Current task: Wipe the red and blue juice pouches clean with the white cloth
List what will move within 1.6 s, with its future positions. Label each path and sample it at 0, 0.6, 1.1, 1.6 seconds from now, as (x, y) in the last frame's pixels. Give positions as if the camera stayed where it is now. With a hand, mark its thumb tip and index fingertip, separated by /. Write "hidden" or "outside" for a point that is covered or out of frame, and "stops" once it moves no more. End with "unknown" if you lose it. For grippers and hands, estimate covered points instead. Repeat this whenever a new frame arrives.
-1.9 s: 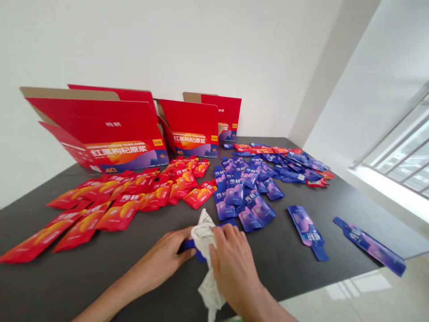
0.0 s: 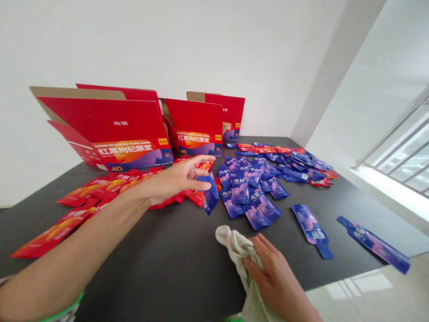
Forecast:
white cloth: (243, 259) (242, 248) (238, 246) (255, 241)
left hand: (212, 186)/(214, 160) (235, 183)/(239, 168) (296, 173)/(296, 168) (293, 178)/(294, 172)
right hand: (249, 260)/(245, 259) (250, 252)/(246, 247) (240, 250)/(239, 234) (249, 237)/(254, 228)

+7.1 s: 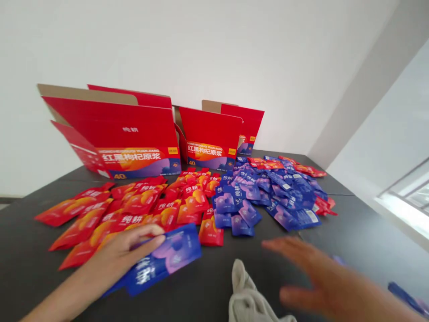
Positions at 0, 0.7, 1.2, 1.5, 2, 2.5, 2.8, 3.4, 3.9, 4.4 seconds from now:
white cloth: (249, 300) outside outside (224, 310) (249, 316) outside outside outside outside (279, 320)
blue juice pouch: (161, 258) outside (226, 299) outside outside outside outside outside (252, 247) hidden
left hand: (173, 246)/(171, 254) outside/(195, 288) outside/(204, 289) outside/(207, 284) outside/(213, 300) outside outside outside (247, 213)/(241, 216) (266, 182)/(264, 183)
right hand: (290, 262)/(272, 235) outside/(209, 300) outside/(209, 317) outside/(232, 305) (259, 298)/(259, 298) outside outside outside outside outside/(295, 320)

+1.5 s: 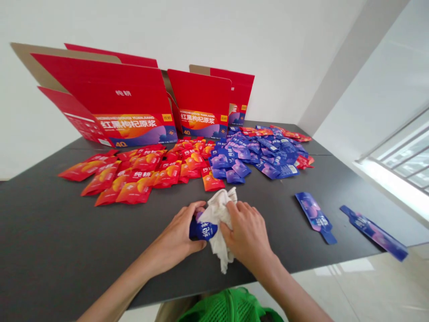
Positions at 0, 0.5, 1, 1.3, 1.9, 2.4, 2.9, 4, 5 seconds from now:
white cloth: (220, 219) (236, 220) (223, 240) (232, 233) (215, 245) (270, 232) (257, 224) (259, 220) (190, 261)
blue juice pouch: (203, 227) (213, 225) (208, 251) (215, 250) (226, 245) (236, 172) hidden hidden hidden
blue juice pouch: (315, 215) (315, 215) (315, 215) (315, 215) (315, 215) (315, 215) (315, 215) (227, 265) (216, 228)
left hand: (203, 240)/(207, 207) (213, 230)/(212, 216) (202, 260)/(213, 256) (205, 264)/(214, 263) (205, 264)/(214, 266) (231, 147)/(228, 154) (249, 133)/(249, 137) (217, 248)/(233, 250) (202, 258)/(203, 240)
right hand: (223, 225)/(225, 216) (243, 208)/(243, 211) (228, 240)/(231, 234) (234, 241)/(233, 231) (230, 256)/(226, 242) (273, 230)/(274, 235) (264, 236)/(268, 223) (257, 254)/(239, 248) (218, 254)/(202, 236)

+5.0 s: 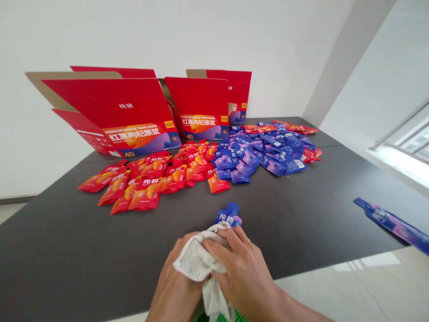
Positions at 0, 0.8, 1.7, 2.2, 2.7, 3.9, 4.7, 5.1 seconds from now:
white cloth: (201, 262) (220, 233) (248, 210) (251, 216) (251, 216) (242, 220) (208, 246) (207, 247)
blue juice pouch: (225, 228) (210, 248) (160, 162) (167, 162) stops
blue juice pouch: (395, 224) (395, 224) (395, 224) (395, 224) (366, 222) (216, 235) (223, 218) (225, 219)
left hand: (213, 259)/(213, 241) (212, 259)/(212, 241) (158, 166)/(149, 160) (208, 224)/(209, 200) unknown
right hand: (228, 254)/(211, 238) (234, 233)/(221, 222) (255, 197)/(247, 191) (329, 182)/(326, 172) (359, 206)/(369, 212) (249, 222)/(240, 200) (219, 240)/(215, 229) (218, 241)/(215, 230)

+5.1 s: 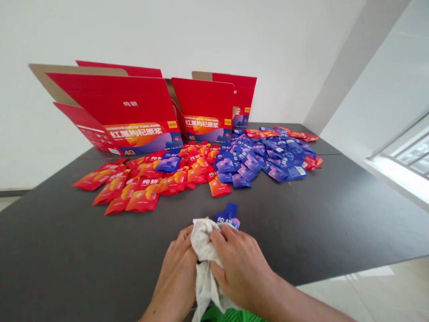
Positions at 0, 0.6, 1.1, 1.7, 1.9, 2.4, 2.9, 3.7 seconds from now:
white cloth: (205, 252) (229, 221) (202, 245) (217, 234) (223, 226) (207, 242) (230, 216) (214, 240)
blue juice pouch: (225, 224) (213, 238) (228, 217) (209, 242) (212, 239) (231, 217) (218, 237) (233, 216)
left hand: (203, 253)/(216, 229) (210, 251)/(211, 231) (206, 254)/(209, 235) (212, 252)/(212, 237) (213, 252)/(212, 236) (212, 252)/(214, 234) (215, 252)/(215, 238) (216, 251)/(219, 234)
right hand: (218, 247)/(215, 235) (232, 220)/(232, 215) (216, 235)/(217, 223) (224, 236)/(223, 225) (227, 232)/(227, 222) (223, 237)/(223, 225) (232, 229)/(231, 219) (228, 240)/(224, 229)

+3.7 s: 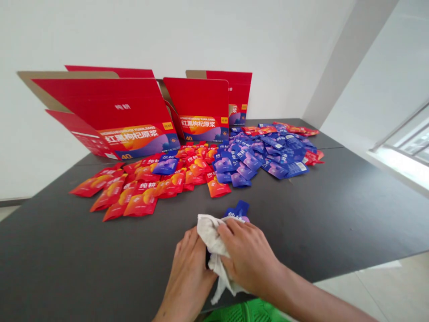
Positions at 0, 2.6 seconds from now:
white cloth: (214, 243) (246, 195)
blue juice pouch: (233, 217) (163, 172)
left hand: (217, 254)/(219, 237) (181, 179)/(179, 169)
right hand: (228, 242)/(224, 231) (266, 131)/(271, 136)

